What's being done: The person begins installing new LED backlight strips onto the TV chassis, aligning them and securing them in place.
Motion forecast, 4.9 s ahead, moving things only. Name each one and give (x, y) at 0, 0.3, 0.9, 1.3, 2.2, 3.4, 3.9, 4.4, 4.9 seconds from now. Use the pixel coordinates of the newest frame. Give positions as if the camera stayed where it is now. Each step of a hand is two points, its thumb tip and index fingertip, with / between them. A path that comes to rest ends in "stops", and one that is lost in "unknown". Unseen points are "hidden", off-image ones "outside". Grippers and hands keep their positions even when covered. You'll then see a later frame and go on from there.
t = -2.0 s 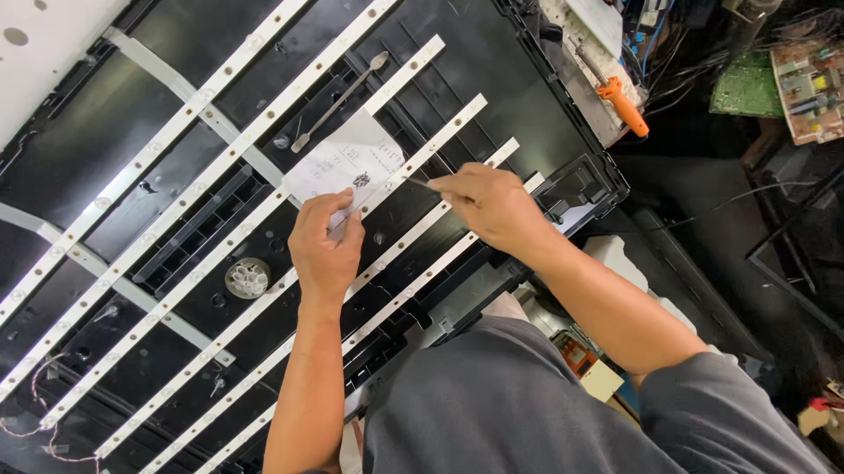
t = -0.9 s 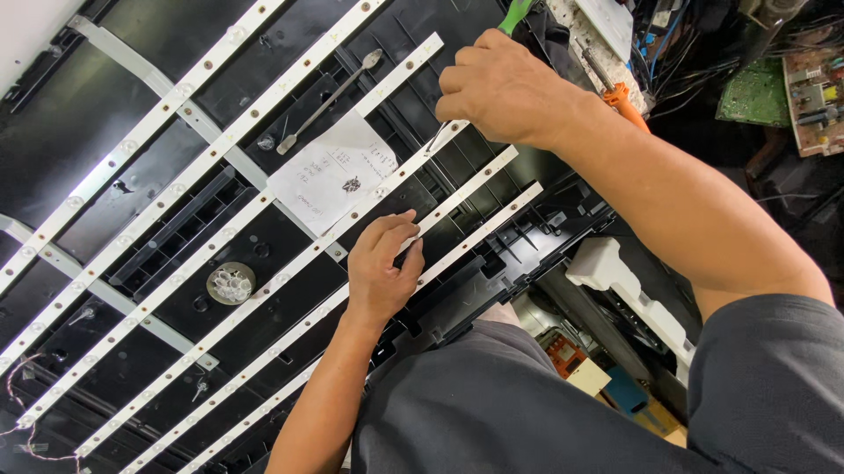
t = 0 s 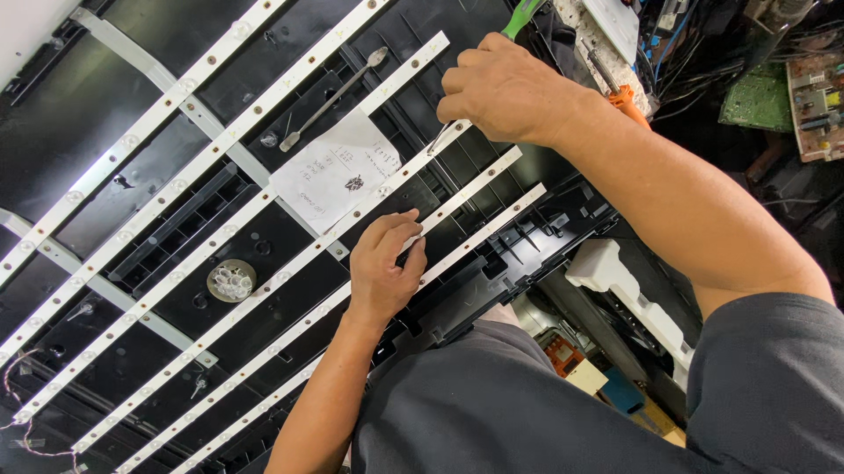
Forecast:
green-handled screwdriver: (484, 68) (483, 70) (479, 68) (484, 71) (494, 70) (591, 171) (605, 167) (632, 161) (623, 162)
metal tweezers: (406, 245) (406, 246) (406, 246) (406, 247) (405, 248) (422, 171) stops
left hand: (416, 237)/(421, 230) (417, 237)/(421, 230) (416, 236)/(421, 231) (417, 237)/(422, 231) (416, 236)/(422, 232) (433, 162)/(433, 155) (433, 158)/(438, 150) (426, 160)/(432, 149) (432, 161)/(437, 152)
right hand: (478, 99)/(462, 119) (480, 97)/(461, 119) (483, 92)/(464, 116) (480, 89)/(473, 122) (481, 90)/(472, 121) (589, 139)/(590, 129) (605, 136)/(609, 135) (640, 129)/(632, 131) (630, 128)/(625, 131)

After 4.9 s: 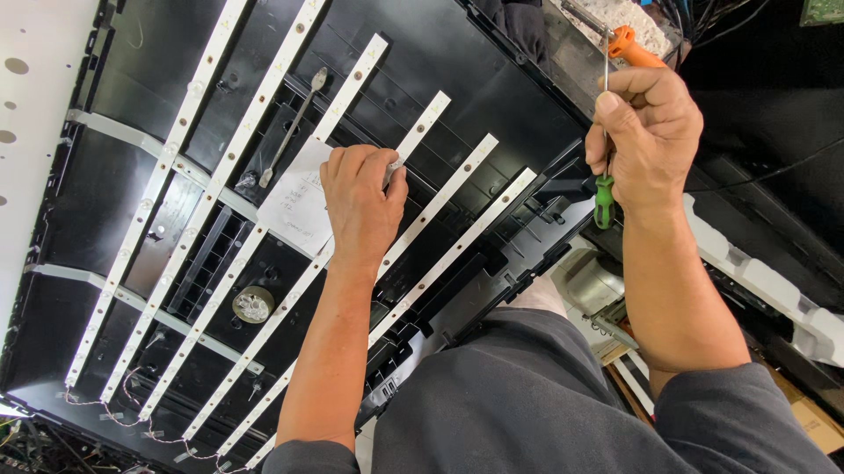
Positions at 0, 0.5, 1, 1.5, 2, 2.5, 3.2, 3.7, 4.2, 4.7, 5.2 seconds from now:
green-handled screwdriver: (605, 132) (603, 132) (603, 132) (606, 137) (450, 160) (437, 157) stops
right hand: (602, 92)/(605, 91) (600, 92)/(603, 95) (597, 91)/(602, 96) (571, 114)/(565, 109) (426, 158)/(420, 156) (404, 160)/(402, 157) stops

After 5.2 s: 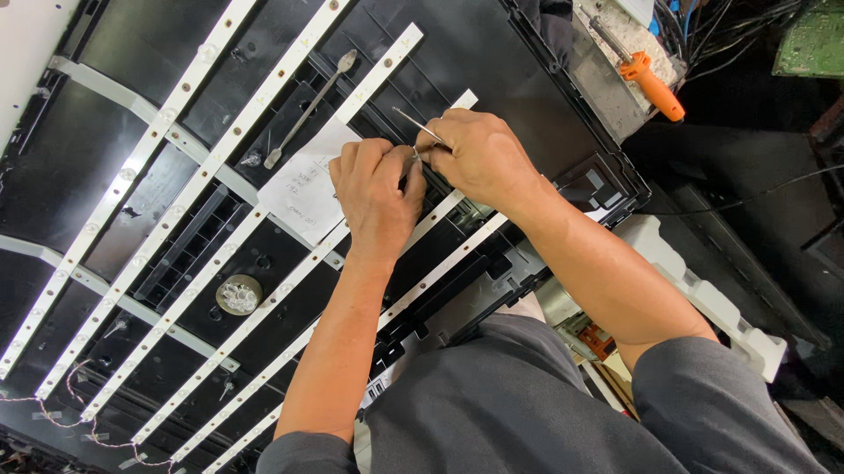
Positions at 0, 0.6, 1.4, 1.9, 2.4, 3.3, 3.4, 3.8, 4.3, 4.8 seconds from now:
green-handled screwdriver: (456, 150) (457, 150) (498, 151) (498, 151) (498, 151) (500, 151) (500, 150) (501, 150) (503, 150) (519, 199)
metal tweezers: (405, 172) (406, 174) (405, 173) (404, 171) (404, 170) (395, 174) (396, 174) (407, 168) (403, 170) (396, 247)
left hand: (416, 158)/(408, 155) (414, 156)/(411, 157) (415, 154)/(415, 156) (414, 155)/(414, 158) (414, 156)/(412, 157) (408, 171)/(398, 151) (409, 169)/(400, 154) (415, 156)/(413, 148) (414, 155)/(412, 151) (414, 219)/(405, 209)
right hand: (431, 151)/(421, 151) (431, 150)/(421, 152) (466, 146)/(453, 143) (467, 145)/(451, 140) (464, 149)/(453, 143) (462, 149)/(454, 141) (464, 146)/(454, 141) (466, 146)/(454, 141) (465, 140)/(456, 140) (488, 173)/(476, 174)

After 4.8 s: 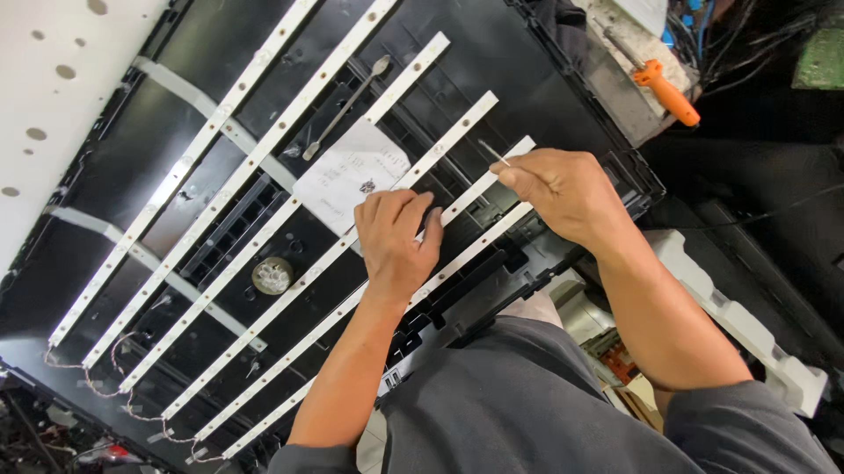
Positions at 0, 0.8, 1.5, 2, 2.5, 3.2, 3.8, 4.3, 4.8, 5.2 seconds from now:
green-handled screwdriver: (537, 188) (444, 218) (446, 213) (509, 209) (541, 175) (536, 170) (544, 170) (545, 166) stops
metal tweezers: (421, 233) (332, 205) stops
left hand: (439, 208)/(431, 198) (353, 200)/(352, 197) stops
right hand: (508, 163)/(497, 167) (408, 212)/(392, 205) (409, 206)/(393, 199) (492, 184)/(480, 155) (521, 151)/(507, 129) (517, 145)/(500, 123) (522, 145)/(506, 123) (519, 140)/(505, 119) stops

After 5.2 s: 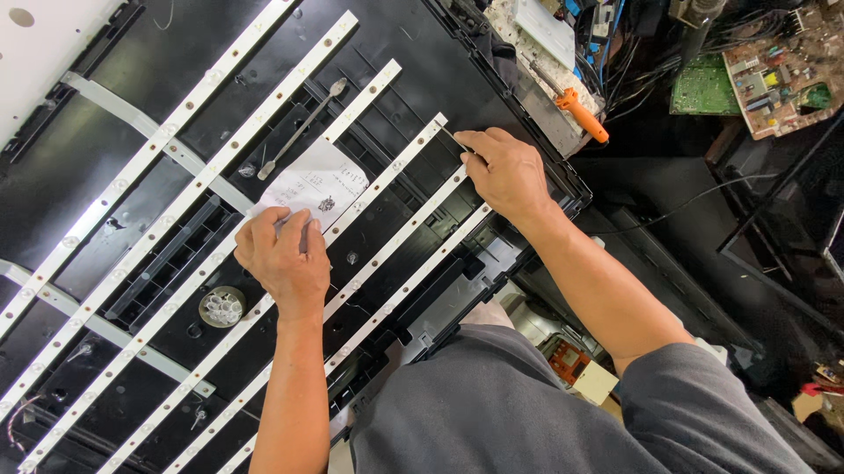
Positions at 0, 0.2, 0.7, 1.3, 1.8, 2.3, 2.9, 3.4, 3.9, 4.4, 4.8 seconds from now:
green-handled screwdriver: (492, 171) (492, 172) (494, 170) (496, 168) (494, 168) (498, 165) (476, 56) (475, 57) (477, 56) (486, 181) (488, 251)
metal tweezers: (285, 220) (285, 220) (285, 220) (284, 220) (284, 219) (283, 220) (280, 223) (282, 223) (281, 224) (220, 267) (166, 305)
left hand: (309, 218)/(304, 213) (310, 218)/(304, 214) (309, 218)/(305, 213) (309, 217)/(303, 214) (310, 217)/(304, 215) (309, 218)/(304, 214) (310, 219)/(307, 215) (309, 220)/(307, 215) (310, 221)/(307, 218) (293, 194)/(273, 167) (178, 279)/(178, 275)
right hand: (466, 152)/(456, 136) (466, 153)/(457, 136) (471, 151)/(460, 136) (470, 149)/(462, 139) (469, 149)/(462, 138) (474, 145)/(465, 137) (470, 74)/(459, 94) (467, 72)/(458, 93) (471, 71)/(460, 92) (459, 157)/(446, 142) (473, 233)/(462, 211)

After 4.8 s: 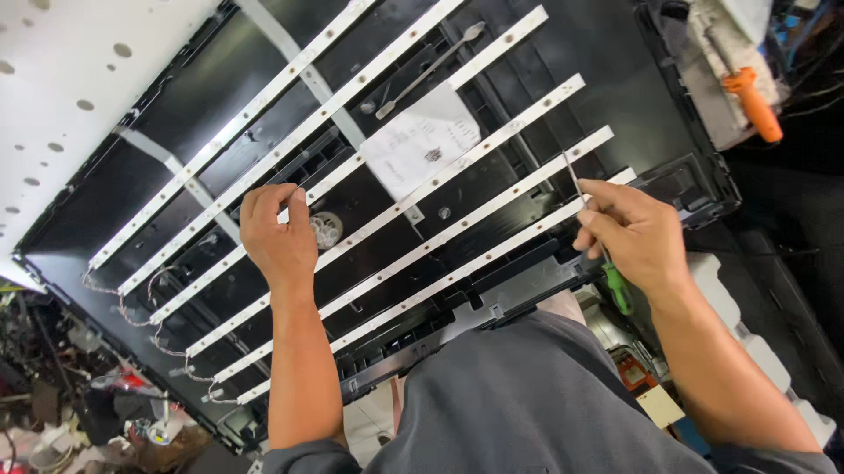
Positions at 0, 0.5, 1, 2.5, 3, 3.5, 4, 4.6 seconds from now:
green-handled screwdriver: (597, 237) (587, 238) (644, 216) (636, 119) (750, 111) stops
metal tweezers: (283, 211) (322, 240) (322, 234) (573, 112) (566, 102) (559, 103) (558, 103) (565, 102)
small clear LED lens: hidden hidden hidden (593, 100) (583, 88) stops
left hand: (296, 190)/(297, 187) (335, 227)/(329, 226) (332, 219)/(332, 217) (601, 98)/(586, 96) (595, 87)/(577, 90) (590, 89)/(575, 88) (583, 98)/(573, 88) (584, 92)/(579, 88)
right hand: (585, 214)/(580, 187) (577, 216)/(574, 199) (617, 201)/(615, 182) (615, 99)/(603, 95) (718, 93)/(712, 83) (702, 99)/(701, 87) stops

